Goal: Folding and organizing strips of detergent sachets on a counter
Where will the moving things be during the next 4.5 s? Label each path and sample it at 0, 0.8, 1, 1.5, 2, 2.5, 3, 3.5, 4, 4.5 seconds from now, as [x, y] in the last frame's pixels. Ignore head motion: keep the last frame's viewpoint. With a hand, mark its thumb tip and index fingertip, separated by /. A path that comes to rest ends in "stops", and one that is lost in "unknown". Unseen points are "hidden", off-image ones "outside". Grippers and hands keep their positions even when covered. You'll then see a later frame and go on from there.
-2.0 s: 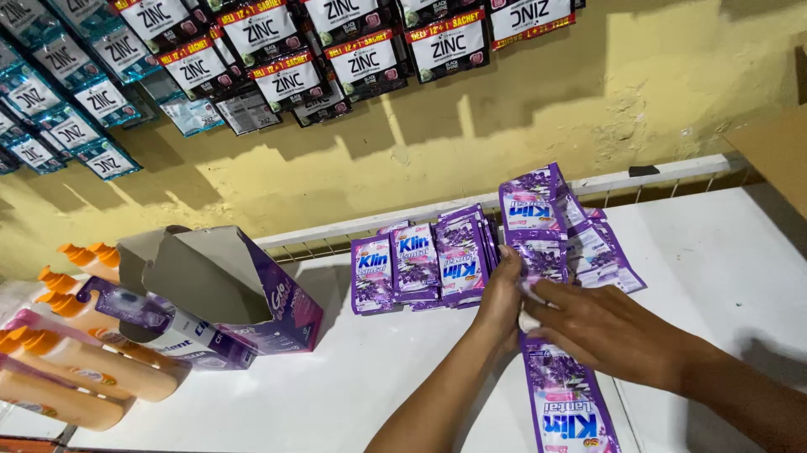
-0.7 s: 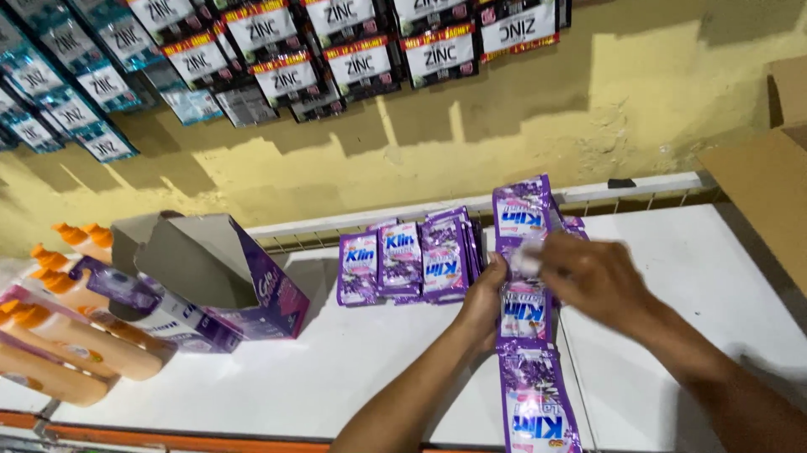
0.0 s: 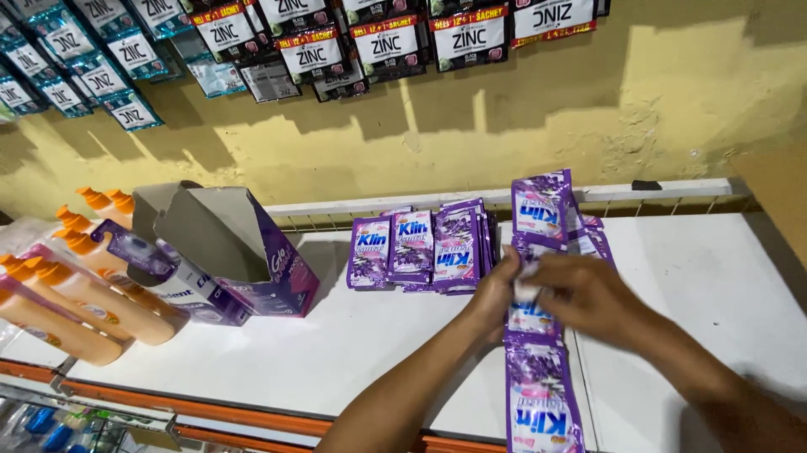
long strip of purple Klin sachets: [535, 312] [525, 305] [530, 310] [520, 301] [517, 306] [547, 306] [537, 301] [518, 297] [522, 299] [527, 297]
small white wiping cloth: [526, 284] [540, 242] [515, 299] [508, 314] [518, 274] [565, 217] [537, 250] [518, 259] [525, 258] [514, 305]
left hand: [507, 245]/[530, 258] [488, 230]/[526, 234] [498, 229]/[515, 239] [475, 225]/[497, 228] [476, 211]/[517, 218] [540, 254]/[553, 261] [518, 241]/[542, 248] [497, 240]/[524, 251] [505, 245]/[523, 254] [496, 238]/[522, 259]
right hand: [534, 296]/[511, 291] [559, 252]/[541, 235] [526, 308]/[514, 307] [522, 323]/[500, 314] [517, 284]/[516, 261] [566, 225]/[577, 208] [551, 257]/[538, 240] [525, 279]/[519, 262] [541, 270]/[529, 254] [522, 308]/[506, 301]

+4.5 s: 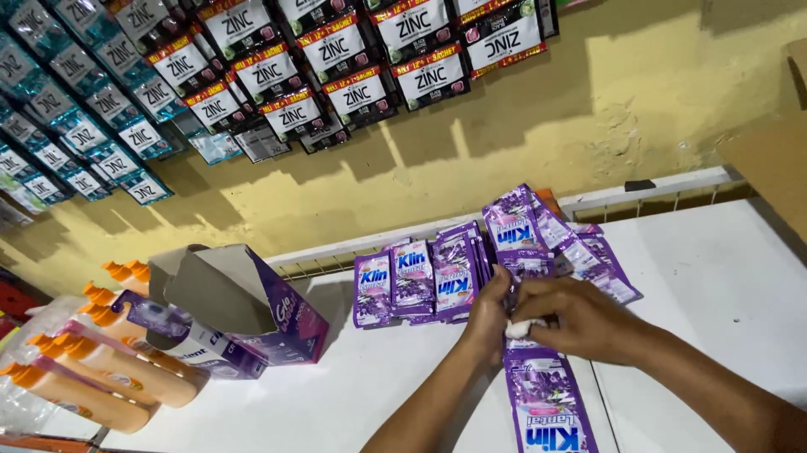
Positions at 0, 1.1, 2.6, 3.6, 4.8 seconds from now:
small white wiping cloth: [521, 327] [529, 299] [535, 328] [528, 340] [523, 271]
left hand: [494, 260]/[525, 278] [501, 261]/[538, 274] [498, 259]/[523, 262] [500, 253]/[526, 254] [496, 259]/[529, 268]
right hand: [530, 330]/[512, 324] [544, 298]/[520, 295] [557, 327]/[530, 325] [546, 339]/[524, 341] [543, 281]/[528, 269]

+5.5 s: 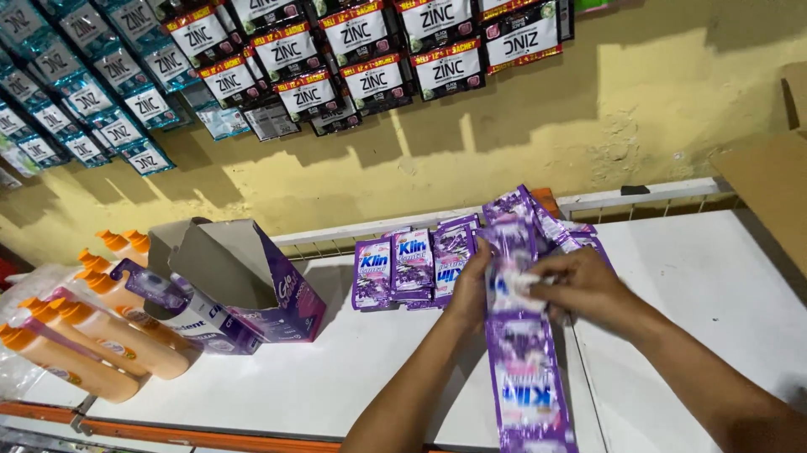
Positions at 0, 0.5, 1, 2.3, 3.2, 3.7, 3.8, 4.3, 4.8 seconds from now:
long strip of purple Klin sachets: [517, 312] [544, 316] [545, 320] [514, 316] [532, 316] [529, 320] [518, 319] [530, 322] [526, 323]
small white wiping cloth: [526, 288] [556, 236] [547, 245] [510, 323] [538, 246] [536, 251] [514, 293] [515, 260] [541, 252]
left hand: [491, 234]/[515, 250] [534, 254]/[544, 280] [534, 267]/[541, 278] [479, 256]/[498, 256] [517, 257]/[513, 256] [510, 250]/[520, 258] [499, 255]/[510, 256] [500, 258]/[541, 272] [510, 253]/[525, 254]
right hand: [535, 296]/[529, 283] [570, 254]/[560, 233] [564, 258]/[548, 244] [534, 324]/[500, 315] [554, 261]/[539, 246] [555, 268]/[531, 250] [536, 299]/[508, 287] [536, 281]/[517, 273] [564, 258]/[542, 243]

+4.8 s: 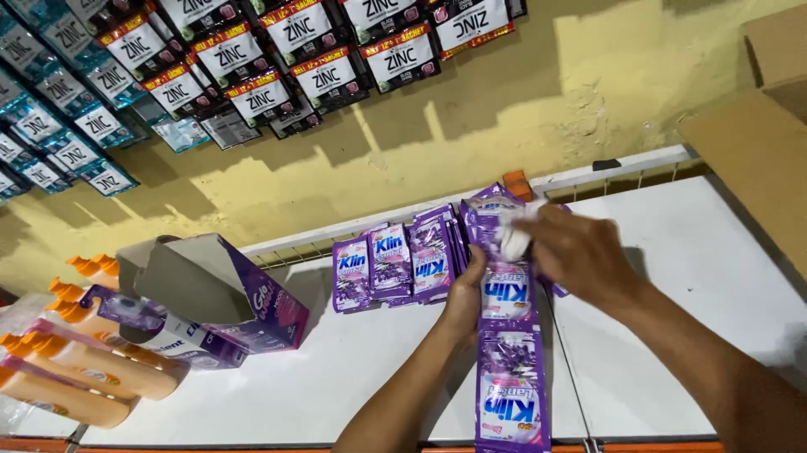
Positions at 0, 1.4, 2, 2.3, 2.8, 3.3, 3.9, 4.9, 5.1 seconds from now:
long strip of purple Klin sachets: [508, 308] [490, 310] [521, 305] [527, 301] [515, 298] [514, 298] [524, 301] [518, 303] [496, 304]
small white wiping cloth: [516, 237] [499, 265] [539, 216] [525, 217] [509, 240] [506, 234] [513, 234] [511, 223] [482, 289]
left hand: [484, 241]/[503, 239] [452, 235]/[453, 227] [517, 259]/[522, 241] [505, 253]/[517, 243] [483, 248]/[502, 243] [485, 247]/[510, 245] [498, 252]/[517, 241] [490, 242]/[508, 245] [445, 246]/[466, 247]
right hand: [539, 240]/[516, 227] [499, 284]/[498, 236] [533, 227]/[537, 211] [547, 234]/[532, 211] [520, 245]/[508, 227] [527, 242]/[515, 229] [526, 241]/[514, 232] [528, 228]/[523, 230] [497, 297]/[489, 298]

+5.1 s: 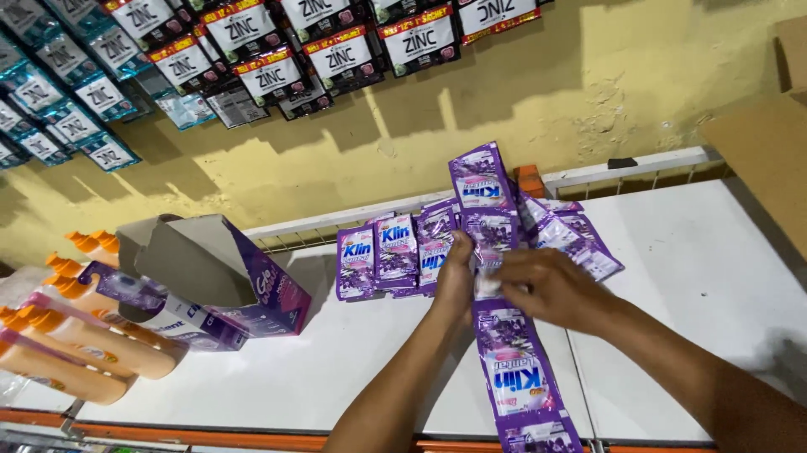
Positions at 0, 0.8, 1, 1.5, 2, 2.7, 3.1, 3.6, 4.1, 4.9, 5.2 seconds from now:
long strip of purple Klin sachets: [498, 296] [495, 293] [497, 291] [529, 289] [516, 286] [509, 296] [527, 300] [522, 297] [523, 298] [498, 288] [506, 296]
small white wiping cloth: [488, 281] [507, 275] [516, 263] [544, 207] [506, 226] [494, 263] [518, 226] [525, 218] [530, 213] [489, 288] [493, 272]
left hand: [450, 236]/[471, 237] [448, 219]/[455, 218] [456, 212]/[471, 209] [516, 247]/[537, 253] [486, 229]/[517, 233] [462, 230]/[501, 245] [499, 239]/[539, 255] [490, 233]/[529, 251] [501, 232]/[544, 255] [451, 216]/[497, 235] [477, 221]/[486, 231]
right hand: [503, 289]/[494, 290] [507, 277]/[497, 256] [512, 265]/[510, 242] [555, 211]/[540, 192] [530, 232]/[511, 219] [511, 275]/[510, 281] [530, 241]/[518, 234] [528, 226]/[521, 220] [535, 220]/[529, 212] [486, 290]/[482, 291] [502, 278]/[497, 276]

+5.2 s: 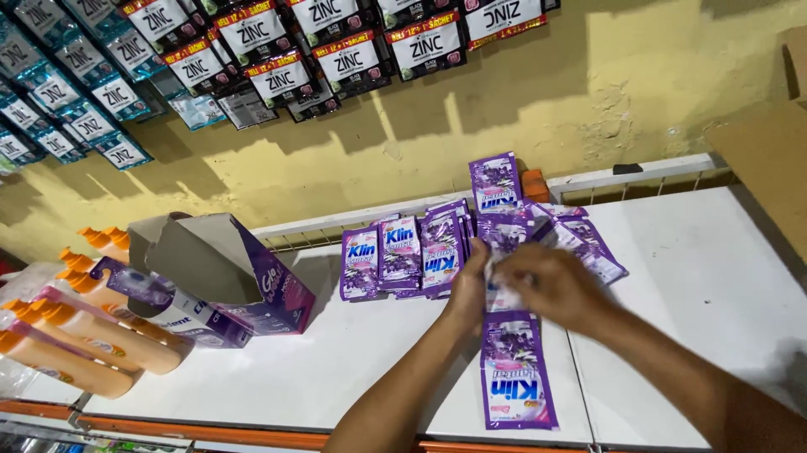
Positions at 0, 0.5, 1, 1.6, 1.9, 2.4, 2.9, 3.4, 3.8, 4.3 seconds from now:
long strip of purple Klin sachets: [509, 302] [507, 294] [511, 244] [502, 243] [503, 243] [516, 243] [511, 241] [507, 240] [498, 235] [563, 280]
small white wiping cloth: [497, 277] [524, 262] [508, 259] [496, 283] [497, 298] [513, 265] [515, 264] [513, 291] [491, 298] [696, 237]
left hand: [481, 226]/[491, 237] [479, 237]/[497, 229] [494, 252]/[503, 239] [478, 227]/[498, 226] [477, 234]/[501, 235] [488, 230]/[529, 236] [487, 233]/[521, 238] [497, 236]/[517, 231] [477, 222]/[520, 228] [478, 229]/[480, 227]
right hand: [505, 284]/[501, 282] [519, 262]/[524, 249] [506, 282]/[500, 273] [515, 279]/[507, 287] [513, 290]/[499, 296] [532, 256]/[512, 252] [531, 261]/[519, 258] [531, 280]/[508, 273] [502, 315]/[493, 281] [663, 301]/[664, 251]

